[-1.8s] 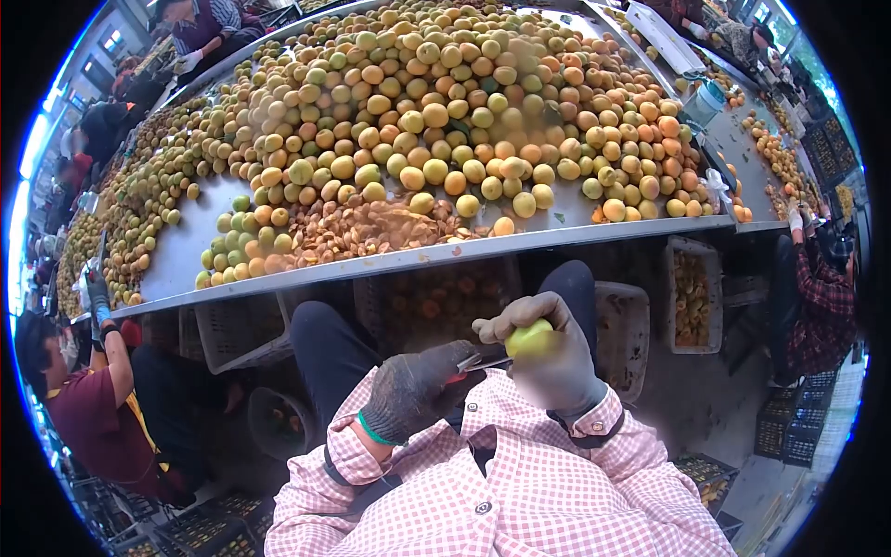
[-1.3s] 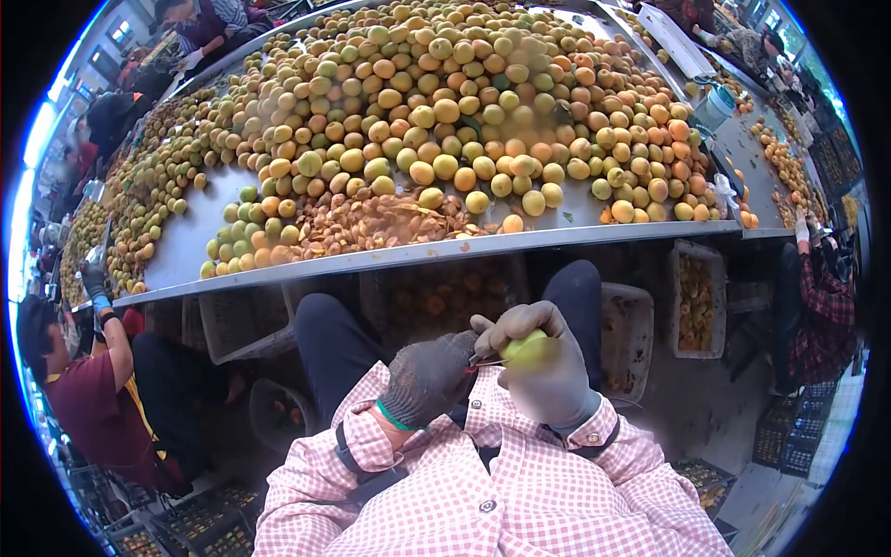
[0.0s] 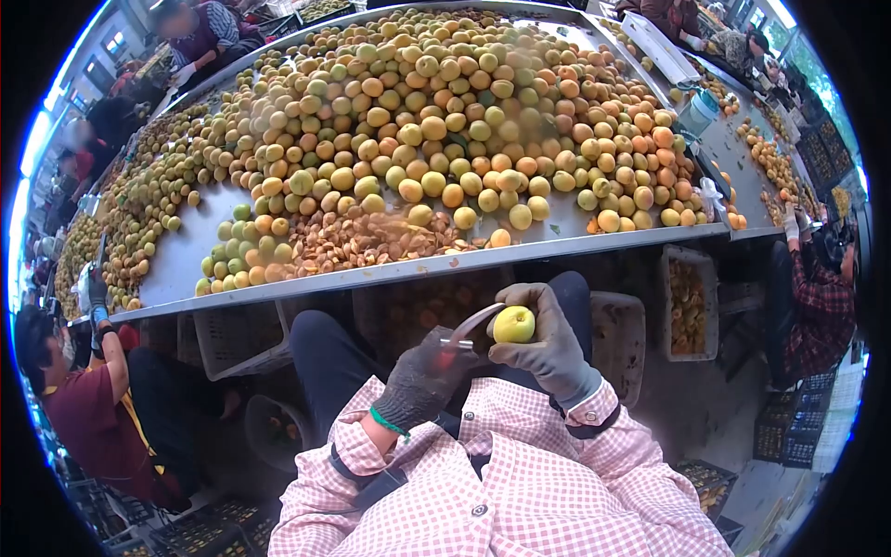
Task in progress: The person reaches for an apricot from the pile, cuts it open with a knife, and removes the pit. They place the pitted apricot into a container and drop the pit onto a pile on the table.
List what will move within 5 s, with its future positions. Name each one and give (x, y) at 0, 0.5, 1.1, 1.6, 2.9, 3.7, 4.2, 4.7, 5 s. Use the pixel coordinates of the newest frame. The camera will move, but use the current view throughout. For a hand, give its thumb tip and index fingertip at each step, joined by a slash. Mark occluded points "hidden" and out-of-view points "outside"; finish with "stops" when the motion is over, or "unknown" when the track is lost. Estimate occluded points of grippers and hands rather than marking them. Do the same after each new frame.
red-handled knife: (454, 341) (469, 357) (466, 330) (470, 325) (477, 343) (507, 374) (506, 398) (453, 308) (477, 345)
yellow-green apricot: (514, 326) (519, 336) (505, 313) (502, 305) (495, 354) (497, 379) (496, 359) (480, 339) (486, 352)
left hand: (470, 361)/(460, 342) (474, 371)/(475, 345) (478, 348)/(470, 323) (473, 343)/(468, 318) (498, 379)/(479, 308) (495, 398)/(513, 336) (500, 400)/(522, 354) (490, 331)/(475, 293) (513, 377)/(497, 305)
right hand: (490, 355)/(509, 303) (486, 361)/(507, 310) (481, 337)/(498, 292) (498, 318)/(489, 279) (515, 307)/(484, 332) (472, 384)/(469, 359) (473, 376)/(485, 360) (494, 304)/(477, 312) (487, 335)/(486, 325)

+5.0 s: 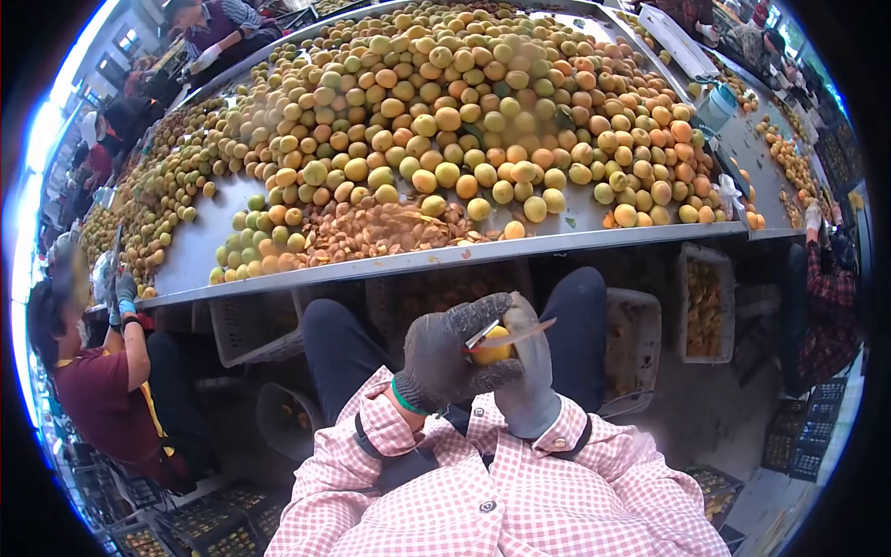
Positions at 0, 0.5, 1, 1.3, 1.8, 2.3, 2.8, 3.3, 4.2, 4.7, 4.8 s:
red-handled knife: (483, 338) (457, 319) (461, 306) (456, 314) (449, 310) (474, 321) (449, 306) (451, 295) (486, 328) (507, 393) (505, 380)
yellow-green apricot: (491, 345) (492, 339) (482, 319) (489, 332) (476, 336) (485, 336) (487, 326) (482, 314) (486, 350) (511, 372) (515, 361)
left hand: (519, 372)/(504, 297) (486, 322)/(496, 303) (485, 311)/(484, 285) (493, 322)/(498, 293) (452, 301)/(486, 324) (505, 360)/(481, 281) (492, 321)/(492, 289) (474, 308)/(467, 286) (503, 380)/(490, 290) (495, 395)/(506, 346) (503, 388)/(511, 338)
right hand: (492, 327)/(493, 318) (510, 309)/(501, 326) (477, 312)/(483, 287) (500, 310)/(494, 311) (474, 328)/(494, 326) (494, 320)/(483, 290) (506, 298)/(502, 315) (493, 298)/(488, 300) (478, 349)/(479, 308) (483, 351)/(475, 330) (480, 354)/(495, 322)

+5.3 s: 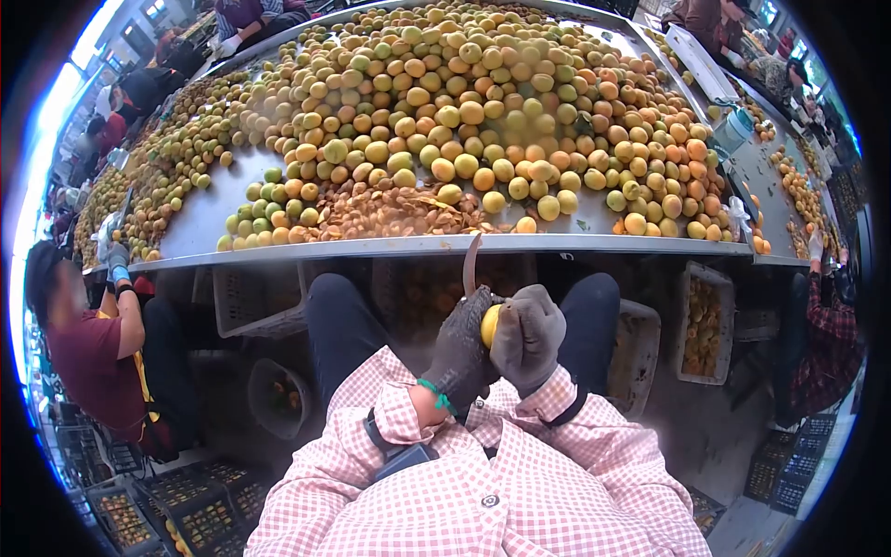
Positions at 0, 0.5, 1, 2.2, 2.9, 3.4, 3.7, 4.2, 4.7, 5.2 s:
red-handled knife: (469, 291) (505, 308) (513, 339) (462, 232) (432, 254) (450, 270) (451, 257) (421, 291) (399, 302) (406, 281)
yellow-green apricot: (494, 326) (507, 330) (530, 332) (491, 260) (457, 277) (509, 311) (502, 339) (483, 350) (465, 361) (461, 372)
brown apricot pit: hidden hidden hidden (492, 260) hidden hidden hidden hidden (467, 361) hidden
left hand: (510, 339)/(501, 305) (524, 359)/(515, 275) (527, 370)/(540, 292) (458, 235)/(507, 237) (438, 243)/(474, 252) (470, 278)/(480, 269) (480, 273)/(501, 264) (422, 264)/(449, 243) (382, 269)/(408, 262) (395, 268)/(424, 256)
right hand: (505, 306)/(506, 313) (495, 324)/(493, 301) (499, 330)/(516, 320) (551, 269)/(537, 254) (500, 284)/(490, 272) (515, 298)/(503, 291) (512, 315)/(489, 321) (451, 366)/(454, 365) (474, 335)/(445, 344) (461, 349)/(443, 355)

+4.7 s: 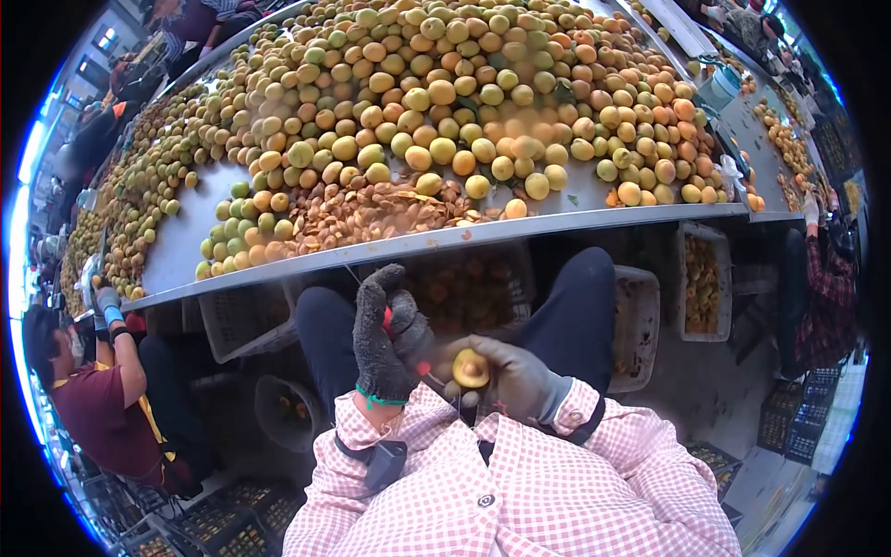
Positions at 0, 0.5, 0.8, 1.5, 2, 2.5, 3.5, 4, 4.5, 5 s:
red-handled knife: (391, 320) (395, 306) (411, 289) (381, 315) (381, 328) (391, 304) (400, 294) (367, 291) (334, 301) (312, 290)
yellow-green apricot: (471, 368) (468, 384) (481, 367) (483, 375) (488, 376) (486, 387) (473, 354) (491, 324) (483, 289) hidden
brown apricot pit: (472, 368) hidden hidden hidden (491, 376) (486, 367) (476, 349) (487, 298) hidden hidden
left hand: (367, 288)/(395, 274) (381, 293)/(411, 273) (393, 266)/(418, 240) (366, 291)/(410, 300) (380, 316)/(413, 325) (380, 270)/(410, 294) (393, 250)/(407, 278) (350, 249)/(361, 277) (322, 270)/(332, 283) (310, 275)/(324, 280)
right hand: (476, 339)/(446, 352) (465, 361)/(447, 368) (474, 340)/(460, 345) (482, 384)/(463, 349) (479, 389)/(473, 350) (480, 387)/(471, 366) (455, 371)/(461, 321) (502, 282)/(468, 302) (484, 273)/(476, 277) (464, 290)/(461, 294)

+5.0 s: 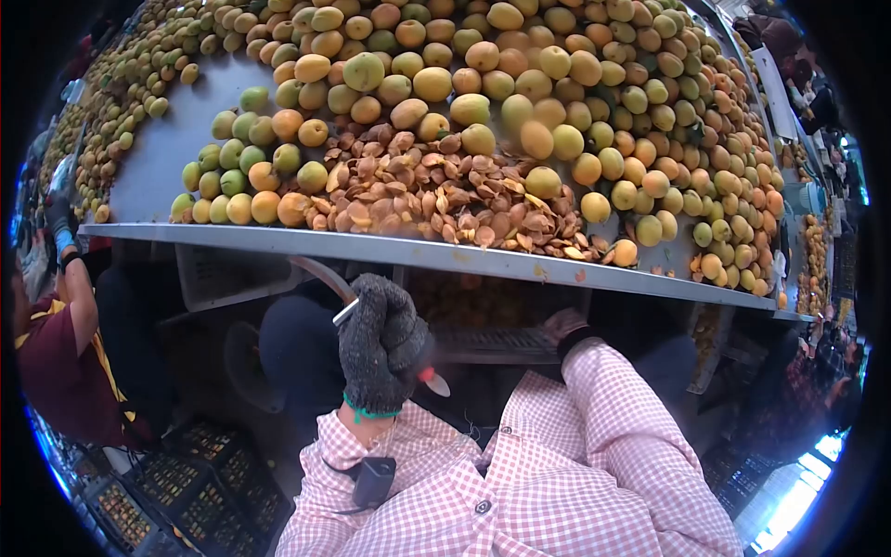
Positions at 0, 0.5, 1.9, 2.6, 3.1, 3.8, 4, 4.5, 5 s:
red-handled knife: (369, 317) (415, 311) (452, 363) (398, 351) (405, 335) (436, 310) (440, 310) (463, 309) (585, 399)
yellow-orange apricot: hidden hidden hidden hidden hidden (570, 165) (574, 166) (682, 230) (675, 309)
left hand: (370, 291)/(391, 304) (424, 282)/(432, 297) (442, 319)/(466, 337) (393, 311)/(409, 326) (412, 301)/(426, 315) (456, 294)/(464, 302) (464, 300)/(470, 306) (506, 309)/(498, 309) (582, 422)/(581, 385)
right hand: (510, 294)/(503, 295) (516, 285)/(507, 285) (519, 334)/(510, 338) (549, 324)/(541, 292) (635, 197)/(639, 177) (569, 178)/(565, 141) (572, 173)/(573, 143) (694, 254)/(668, 191) (618, 402)/(605, 383)

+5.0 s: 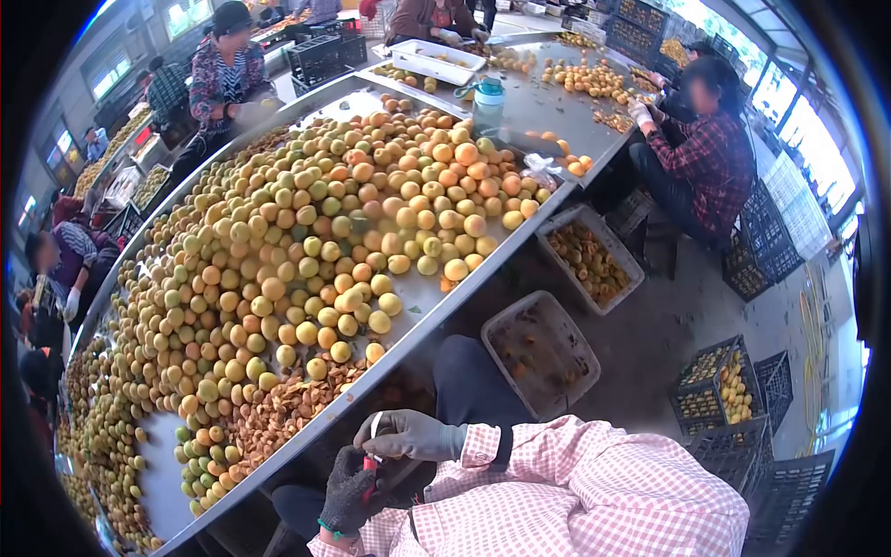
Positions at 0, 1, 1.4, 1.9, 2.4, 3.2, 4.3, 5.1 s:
red-handled knife: (370, 457) (382, 465) (378, 448) (322, 431) (382, 474) (383, 457) (384, 466) (380, 466)
yellow-orange apricot: (330, 389) (395, 460) (390, 448) (389, 424) (403, 439) (377, 448) (391, 438) (387, 443)
left hand: (372, 469)/(368, 451) (392, 476)/(365, 460) (400, 462)/(373, 442) (365, 445)/(343, 422) (395, 480)/(378, 460) (388, 466)/(373, 452) (403, 473)/(381, 457) (383, 476)/(370, 458)
right hand: (368, 447)/(359, 444) (397, 489)/(372, 468) (387, 462)/(379, 441) (380, 430)/(373, 410) (398, 472)/(384, 427) (366, 470)/(353, 445) (380, 467)/(363, 420) (379, 467)/(370, 429)

